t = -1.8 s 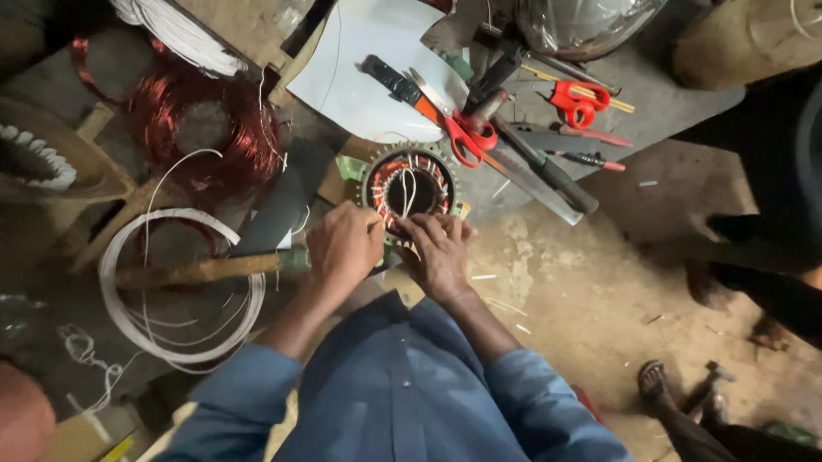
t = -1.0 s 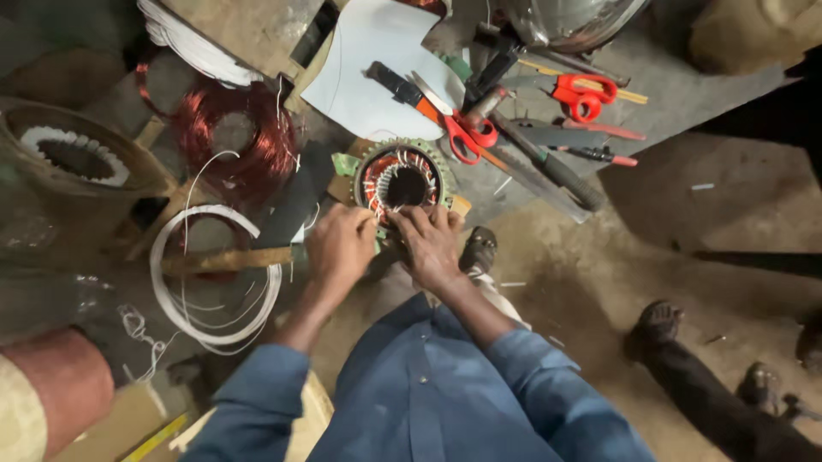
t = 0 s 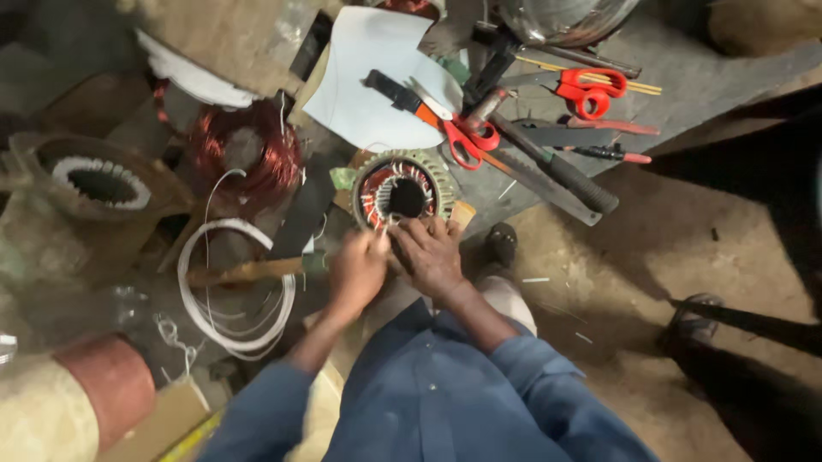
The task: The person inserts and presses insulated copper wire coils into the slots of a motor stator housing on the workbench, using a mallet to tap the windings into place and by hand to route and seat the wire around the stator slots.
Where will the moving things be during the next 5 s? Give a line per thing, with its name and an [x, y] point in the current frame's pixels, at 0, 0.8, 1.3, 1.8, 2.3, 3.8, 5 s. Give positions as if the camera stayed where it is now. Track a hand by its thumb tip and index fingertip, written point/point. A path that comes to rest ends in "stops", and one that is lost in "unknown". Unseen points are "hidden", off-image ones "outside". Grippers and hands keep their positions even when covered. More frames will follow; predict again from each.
green motor stator with copper windings: [402, 195] [402, 195] [402, 195] [402, 195] [402, 195] [374, 200] [360, 196]
white lacing cord: [383, 227] [400, 209] [403, 201] [399, 211] [400, 216] [369, 220] [360, 240]
left hand: [379, 241]/[379, 244] [418, 179]/[416, 193] [392, 207]/[383, 207] [367, 199]/[360, 200] [388, 217]/[385, 216] [366, 234]/[363, 235] [347, 232]/[352, 241]
right hand: [387, 260]/[387, 225] [407, 259]/[401, 228] [412, 264]/[406, 226] [398, 257]/[395, 221] [398, 258]/[395, 221] [403, 267]/[391, 229] [370, 247]/[358, 214]

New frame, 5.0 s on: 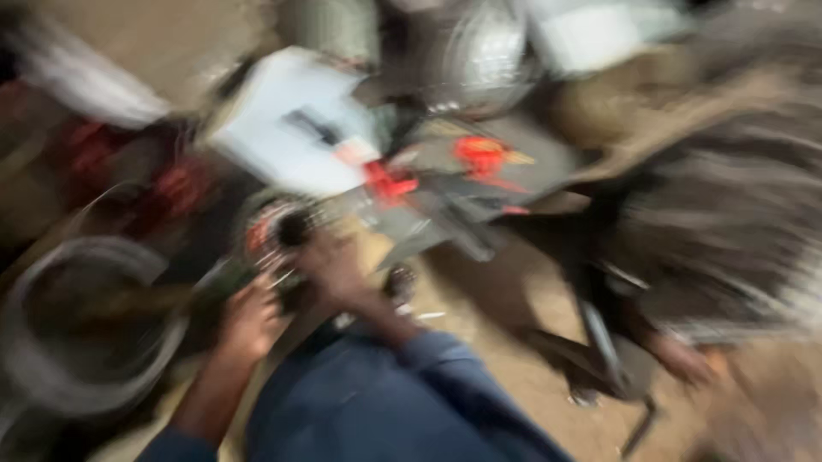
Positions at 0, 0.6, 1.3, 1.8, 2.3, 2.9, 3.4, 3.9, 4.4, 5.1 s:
green motor stator with copper windings: [285, 228] [296, 238] stops
small red-headed mallet with dark grip: [443, 213] [443, 213] [443, 213] [450, 205] [389, 275] [352, 258] [343, 251] [355, 262] [400, 275] [374, 268]
white lacing cord: [277, 272] [290, 285] [315, 286] [301, 293] [311, 292] [304, 288] stops
left hand: [264, 263]/[268, 273] [295, 313]/[281, 314] [328, 324]/[316, 310] [310, 341]/[302, 320] [323, 352]/[321, 317] [319, 348]/[314, 313] [318, 350]/[311, 316] [310, 355]/[302, 323] [301, 353]/[294, 324] [306, 352]/[302, 322]
right hand: [288, 279]/[279, 245] [326, 301]/[313, 269] [356, 254]/[349, 239] [444, 209]/[458, 207] [396, 305]/[396, 289] [365, 281]/[372, 270] [369, 277]/[341, 244] [379, 301]/[351, 258] [390, 304]/[404, 279] [357, 290]/[368, 273]

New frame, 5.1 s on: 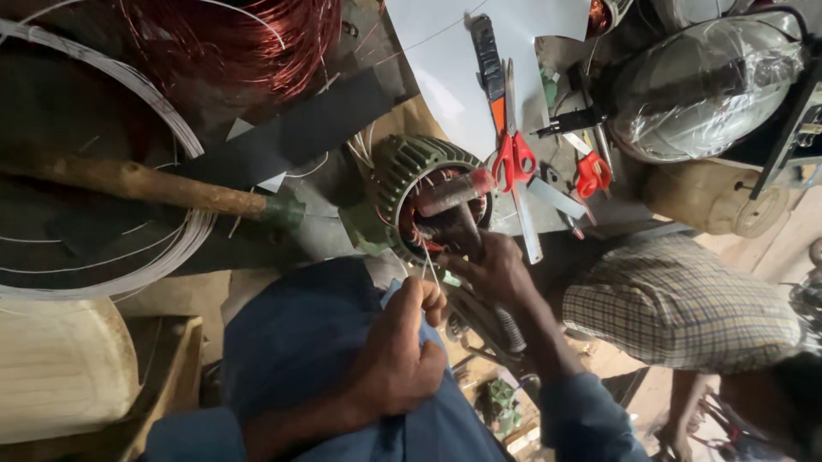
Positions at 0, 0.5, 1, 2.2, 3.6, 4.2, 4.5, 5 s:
small red-headed mallet with dark grip: [478, 250] [484, 236] [475, 242] [477, 279] [511, 194] stops
white lacing cord: [429, 264] [425, 259] [427, 251] hidden [417, 197] [416, 232] [397, 203] [403, 170]
left hand: [428, 338]/[435, 307] [422, 332]/[431, 297] [431, 313]/[430, 286] [435, 199]/[427, 205] [408, 197]/[400, 197] [445, 171]/[435, 167] [417, 188]/[397, 189] [373, 205]/[363, 204]
right hand: [445, 260]/[447, 239] [473, 240]/[472, 242] [472, 258]/[485, 259] [469, 270]/[477, 277] [382, 235]/[406, 200] [358, 227]/[383, 194] stops

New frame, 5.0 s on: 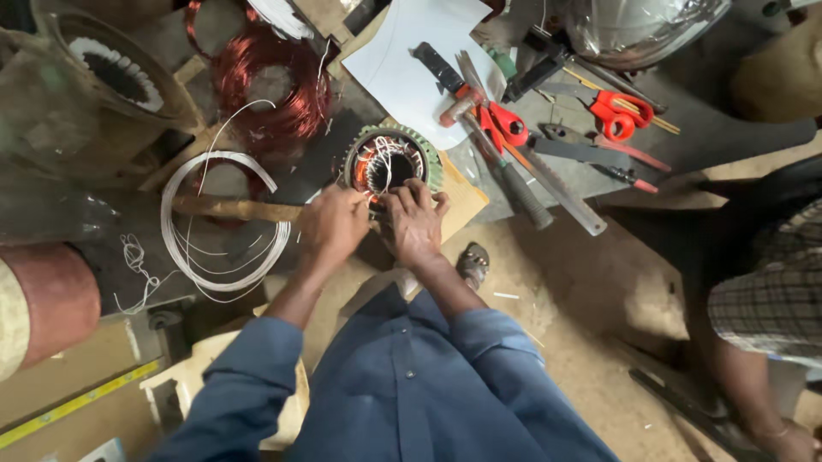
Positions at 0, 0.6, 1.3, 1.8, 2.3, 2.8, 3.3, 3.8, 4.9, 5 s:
white lacing cord: [384, 164] [376, 169] [346, 211] [387, 216] [404, 183] [395, 175] [388, 166] [386, 198] [408, 172] [410, 169]
left hand: [366, 194]/[362, 196] [375, 171]/[367, 176] [340, 221]/[341, 229] [377, 224]/[374, 208] [441, 141]/[431, 150] [388, 206]/[386, 205] [386, 179]/[377, 170] [385, 196]/[384, 205] [429, 181]/[426, 173] [390, 192]/[384, 180]
right hand: [373, 225]/[382, 191] [371, 224]/[380, 188] [367, 226]/[382, 197] [421, 240]/[416, 203] [410, 236]/[408, 201] [392, 228]/[398, 195] [390, 223]/[389, 195] [392, 220]/[394, 196] [400, 250]/[404, 217] [395, 247]/[401, 213]

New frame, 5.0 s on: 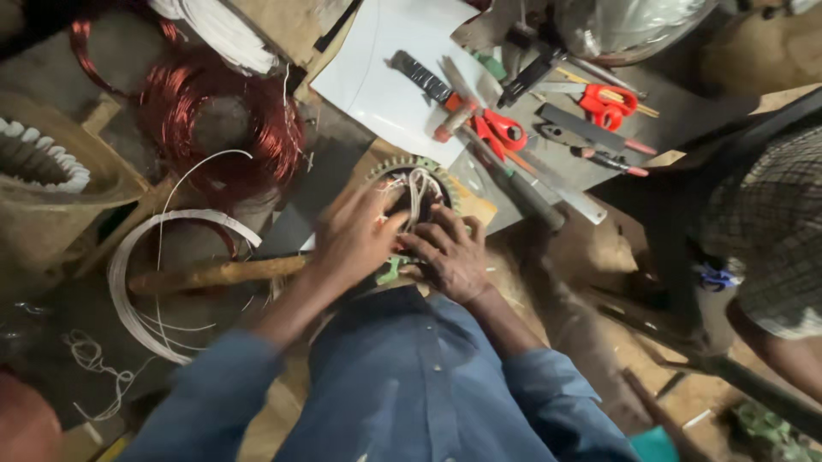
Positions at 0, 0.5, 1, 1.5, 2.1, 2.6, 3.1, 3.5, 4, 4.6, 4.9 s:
green motor stator with copper windings: [414, 200] [403, 204] [405, 200] [421, 201] [407, 206] [407, 206] [400, 222] [403, 219] [401, 219] [405, 214] [407, 209]
white lacing cord: [416, 195] [375, 272] [354, 276] [321, 231] [395, 219] [441, 211] [384, 257] stops
thin copper wire lacing needle: hidden hidden hidden hidden [377, 179] [415, 91] hidden hidden hidden hidden hidden
left hand: [400, 225]/[393, 213] [322, 337]/[313, 344] [231, 324]/[240, 337] [311, 257]/[292, 278] [353, 163]/[316, 176] [320, 214]/[319, 156] [362, 276]/[369, 235] [363, 278]/[371, 234] [359, 276]/[366, 239] [360, 273]/[368, 237] [362, 265]/[374, 223]
right hand: [404, 271]/[403, 236] [394, 264]/[394, 227] [395, 245]/[396, 229] [415, 247]/[410, 236] [385, 187]/[386, 174] [474, 141]/[468, 110] [414, 247]/[414, 226] [412, 257]/[413, 237] [410, 269]/[413, 246] [400, 257]/[399, 249] [379, 237]/[393, 232]

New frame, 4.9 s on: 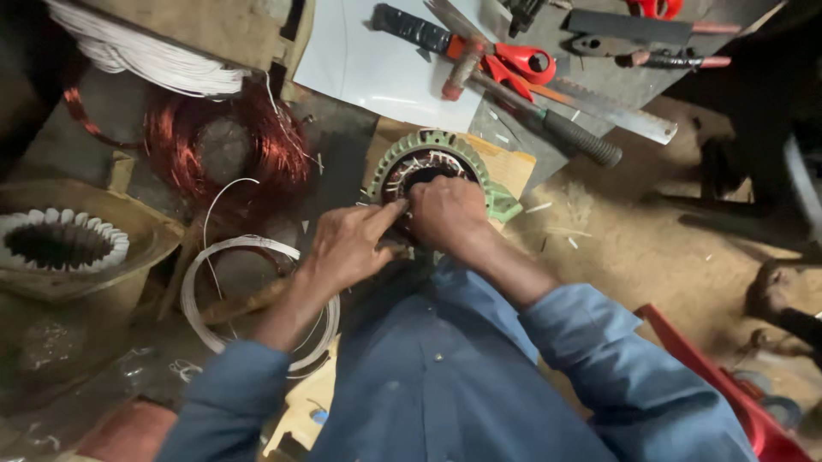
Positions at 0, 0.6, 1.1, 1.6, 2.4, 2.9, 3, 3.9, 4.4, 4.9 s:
green motor stator with copper windings: [430, 184] [431, 191] [431, 191] [431, 191] [431, 193] [447, 184] [446, 185] [432, 185] stops
white lacing cord: [418, 238] [413, 240] hidden hidden [396, 255] [413, 248] [414, 245] [418, 218] [399, 235] [420, 211]
thin copper wire lacing needle: hidden hidden hidden hidden hidden [356, 184] [356, 182] [354, 159] [353, 147] hidden
left hand: [401, 250]/[401, 205] [393, 262]/[393, 265] [293, 292]/[303, 289] [245, 399]/[259, 389] [376, 290]/[390, 290] [376, 244]/[398, 258] [386, 233]/[403, 249] [407, 229]/[397, 231] [395, 246]/[395, 251] [413, 222]/[413, 201]
right hand: [411, 215]/[425, 205] [440, 260]/[429, 244] [412, 277]/[402, 234] [392, 299]/[381, 259] [407, 232]/[414, 216] [430, 221]/[440, 219] [426, 235]/[440, 222] [425, 239]/[437, 238] [425, 255]/[432, 244] [422, 208]/[437, 210]

